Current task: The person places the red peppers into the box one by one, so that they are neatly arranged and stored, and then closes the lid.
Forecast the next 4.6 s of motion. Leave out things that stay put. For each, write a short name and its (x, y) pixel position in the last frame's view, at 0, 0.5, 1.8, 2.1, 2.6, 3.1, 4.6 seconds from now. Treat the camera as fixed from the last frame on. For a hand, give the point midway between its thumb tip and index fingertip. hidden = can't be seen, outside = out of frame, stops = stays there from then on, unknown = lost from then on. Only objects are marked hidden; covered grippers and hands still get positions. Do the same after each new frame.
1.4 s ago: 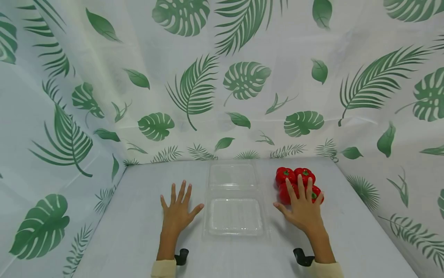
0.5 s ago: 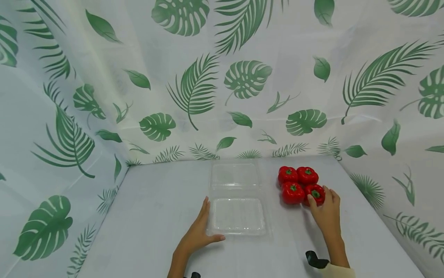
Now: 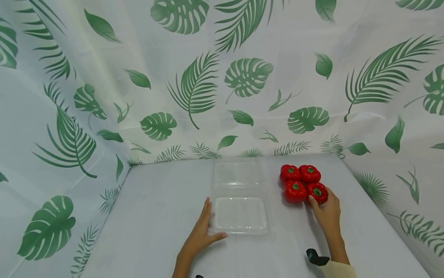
red bell pepper: (317, 193) (317, 193) (328, 199) (331, 201) (331, 196) (326, 189) (240, 201)
right hand: (325, 192) (325, 192) (337, 196) (340, 196) (339, 189) (333, 185) (245, 200)

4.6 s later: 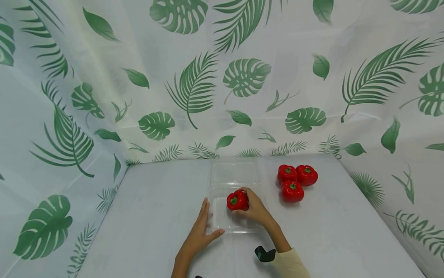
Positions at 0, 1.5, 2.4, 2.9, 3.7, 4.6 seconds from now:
red bell pepper: (238, 201) (226, 201) (223, 198) stops
right hand: (243, 200) (235, 199) (233, 197) (233, 197) (236, 198) (271, 184)

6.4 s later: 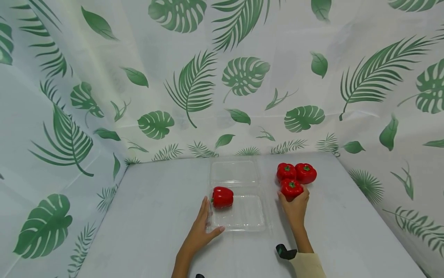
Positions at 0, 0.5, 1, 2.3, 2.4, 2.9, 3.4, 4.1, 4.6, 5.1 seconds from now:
red bell pepper: (291, 188) (291, 189) (287, 184) (259, 189) (257, 191) (251, 195) stops
right hand: (296, 189) (297, 190) (294, 185) (267, 189) (265, 191) (258, 194) stops

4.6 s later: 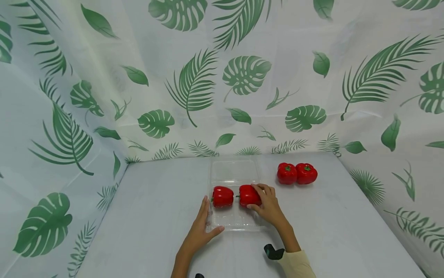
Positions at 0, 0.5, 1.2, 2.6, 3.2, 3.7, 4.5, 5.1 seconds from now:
red bell pepper: (307, 173) (307, 173) (307, 173) (307, 173) (309, 174) (315, 178) (315, 179) (311, 181)
right hand: (257, 195) (257, 195) (257, 196) (313, 178) (319, 176) (324, 178) (323, 179) (318, 176)

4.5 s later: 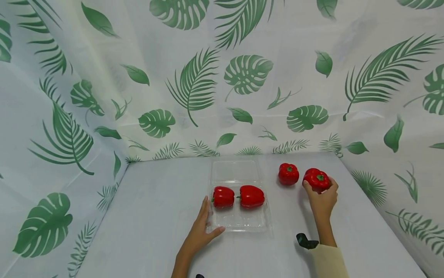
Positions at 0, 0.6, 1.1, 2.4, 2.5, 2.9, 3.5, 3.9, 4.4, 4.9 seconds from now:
red bell pepper: (316, 180) (313, 182) (302, 184) (255, 199) (250, 203) (238, 207) (230, 213) (227, 215) stops
right hand: (325, 179) (319, 177) (306, 179) (266, 195) (259, 200) (244, 205) (236, 211) (236, 213) stops

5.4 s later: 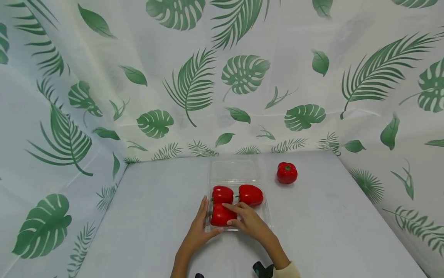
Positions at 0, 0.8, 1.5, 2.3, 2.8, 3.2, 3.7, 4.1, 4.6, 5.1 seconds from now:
red bell pepper: (287, 172) (287, 172) (287, 172) (287, 172) (287, 172) (288, 174) (289, 177) (293, 183) (295, 189) (286, 193)
right hand: (232, 214) (234, 213) (247, 209) (297, 187) (293, 179) (293, 180) (296, 180) (301, 182) (301, 185) (293, 189)

